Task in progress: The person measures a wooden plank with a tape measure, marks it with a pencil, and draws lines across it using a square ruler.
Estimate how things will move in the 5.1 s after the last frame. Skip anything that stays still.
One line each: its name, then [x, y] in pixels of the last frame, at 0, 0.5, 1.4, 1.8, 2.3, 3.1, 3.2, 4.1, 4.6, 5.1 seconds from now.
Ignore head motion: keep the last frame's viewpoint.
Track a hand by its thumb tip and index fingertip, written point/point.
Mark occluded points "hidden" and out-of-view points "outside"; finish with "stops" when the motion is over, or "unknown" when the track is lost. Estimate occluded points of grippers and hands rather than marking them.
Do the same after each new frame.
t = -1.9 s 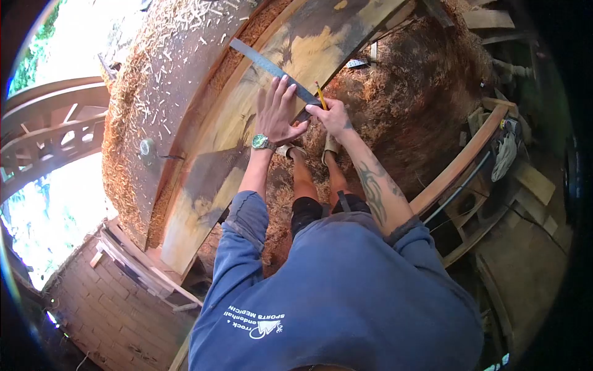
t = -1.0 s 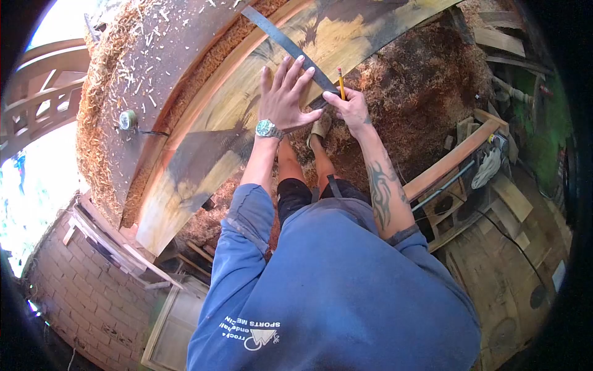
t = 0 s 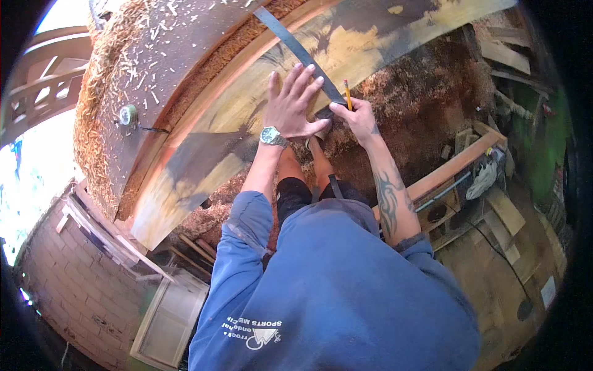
yellow pencil: [348, 96] [348, 93] [346, 94] [346, 93] [347, 93] [382, 87] [365, 65] [314, 35] [316, 34] [365, 70]
right hand: [333, 107]/[331, 107] [333, 105]/[332, 106] [331, 104]/[334, 107] [333, 105]/[332, 104] [334, 104]/[332, 103] [381, 70]/[360, 76] [359, 53]/[343, 61] [299, 36]/[300, 37] [303, 40]/[304, 39] [341, 67]/[341, 66]

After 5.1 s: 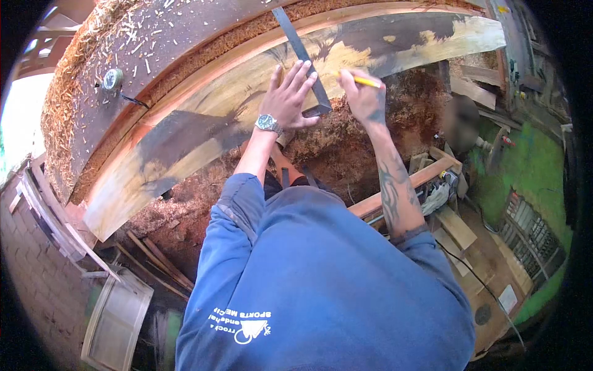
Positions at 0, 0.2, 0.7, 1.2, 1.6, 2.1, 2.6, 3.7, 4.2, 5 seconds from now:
metal square ruler: [304, 58] [303, 57] [303, 57] [303, 58] [303, 57] [305, 58] [309, 60] [241, 149] [124, 271] [92, 227]
yellow pencil: [361, 81] [329, 43] [356, 103] [341, 64] [357, 79] [343, 72] [344, 128] hidden hidden [78, 222]
left hand: [317, 119]/[316, 75] [317, 119]/[317, 73] [315, 117]/[315, 74] [315, 118]/[314, 75] [314, 119]/[314, 74] [315, 120]/[315, 74] [319, 122]/[320, 78] [191, 180]/[181, 159] [115, 278]/[112, 256] [108, 242]/[109, 239]
right hand: [343, 74]/[340, 74] [317, 39]/[315, 36] [344, 96]/[343, 95] [325, 64]/[326, 63] [342, 72]/[340, 71] [328, 69]/[327, 69] [335, 120]/[328, 130] [287, 195]/[282, 182] [118, 268]/[113, 266] [80, 224]/[77, 222]

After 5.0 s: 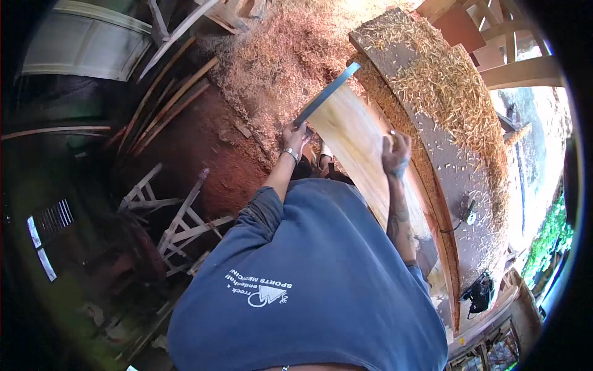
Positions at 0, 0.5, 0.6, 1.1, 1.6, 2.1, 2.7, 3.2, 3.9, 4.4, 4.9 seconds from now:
metal square ruler: [325, 94] [329, 94] [329, 95] [330, 98] [326, 101] [326, 101] [331, 99] [329, 101] [340, 90] [338, 92] [331, 99]
yellow pencil: [391, 135] [399, 129] [383, 118] hidden hidden hidden hidden hidden hidden hidden hidden
right hand: [386, 138]/[391, 132] [394, 129]/[396, 127] [379, 119]/[380, 117] [335, 76]/[330, 84] [314, 85]/[317, 86] [311, 85]/[314, 86] [319, 77]/[325, 79] [327, 73]/[332, 76] [311, 95]/[310, 95] [303, 101]/[303, 98] [319, 76]/[326, 80]

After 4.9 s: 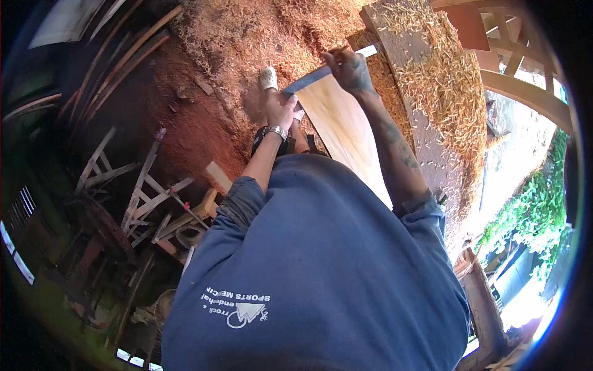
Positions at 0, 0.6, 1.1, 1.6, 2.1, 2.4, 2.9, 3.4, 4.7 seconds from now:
metal square ruler: [322, 72] [325, 71] [333, 71] [364, 134] [388, 252] [408, 272] [445, 252] [442, 256] [442, 256]
yellow pencil: hidden hidden [362, 140] [338, 221] [295, 260] [277, 271] [298, 282] [341, 295] [393, 294]
green tape measure: [440, 207] [440, 207] [440, 207] [440, 207] [440, 207] [440, 207] [440, 207] hidden [388, 291]
left hand: [292, 97]/[289, 94] [294, 96]/[291, 93] [292, 93]/[293, 91] [313, 131]/[312, 129] [359, 208]/[358, 206] [393, 231]/[390, 229] [438, 223]/[437, 222] [438, 198]/[442, 193] [391, 304]/[397, 299]
right hand: [325, 55]/[331, 60] [348, 46]/[352, 50] [364, 147]/[365, 145] [335, 221]/[330, 219] [292, 258]/[292, 256] [275, 266]/[277, 264] [298, 278]/[298, 277] [341, 293]/[340, 292] [390, 295]/[390, 293]

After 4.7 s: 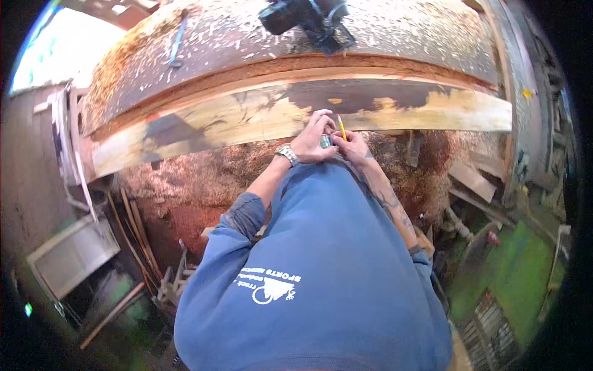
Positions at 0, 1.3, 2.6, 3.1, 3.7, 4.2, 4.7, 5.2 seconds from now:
yellow pencil: [342, 129] [437, 119] [441, 110] [482, 134] [477, 134] [472, 134] [461, 119] [463, 121]
green tape measure: [326, 141] [352, 110] [367, 110] [346, 127] [349, 119] [355, 121] [355, 117] [353, 116]
left hand: [336, 148]/[332, 126] [255, 129]/[249, 129] [262, 131]/[252, 128] [218, 144]/[212, 139] [221, 140]/[215, 136] [226, 138]/[220, 135] [227, 135]/[223, 130] [229, 133]/[223, 130]
right hand: [332, 139]/[330, 138] [440, 108]/[434, 108] [431, 105]/[432, 109] [474, 126]/[473, 133] [487, 121]/[486, 128] [476, 123]/[474, 126] [453, 115]/[453, 120] [454, 117]/[453, 120]

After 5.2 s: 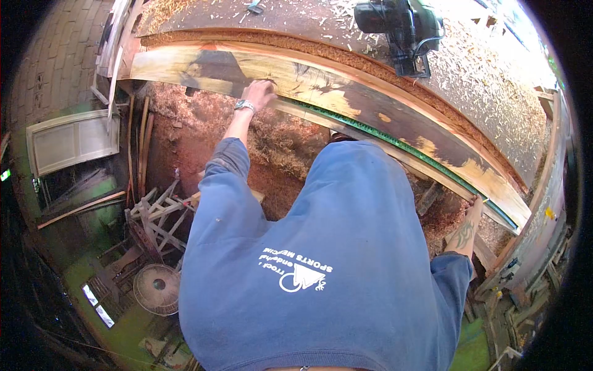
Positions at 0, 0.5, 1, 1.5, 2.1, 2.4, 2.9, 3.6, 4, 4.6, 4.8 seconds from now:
yellow pencil: [484, 201] [480, 200] [485, 201] [484, 202] [485, 203] [484, 202] [497, 245] [523, 246] [522, 241] stops
green tape measure: [394, 141] [430, 163] [422, 159] [399, 145] [397, 144] [397, 144] [417, 164] [410, 190] [463, 187] stops
left hand: [276, 96]/[271, 90] [278, 96]/[273, 87] [279, 95]/[272, 89] [280, 97]/[274, 91] [279, 96]/[275, 91] [279, 96]/[275, 91] [279, 96]/[272, 88] [270, 91]/[269, 85] [270, 91]/[270, 84] [272, 91]/[273, 82] [269, 89]/[273, 78]
right hand: [478, 193]/[476, 195] [475, 193]/[472, 200] [480, 198]/[478, 198] [477, 195]/[475, 197] [480, 195]/[477, 199] [481, 196]/[477, 197] [500, 236]/[494, 230] [519, 234]/[520, 235] stops

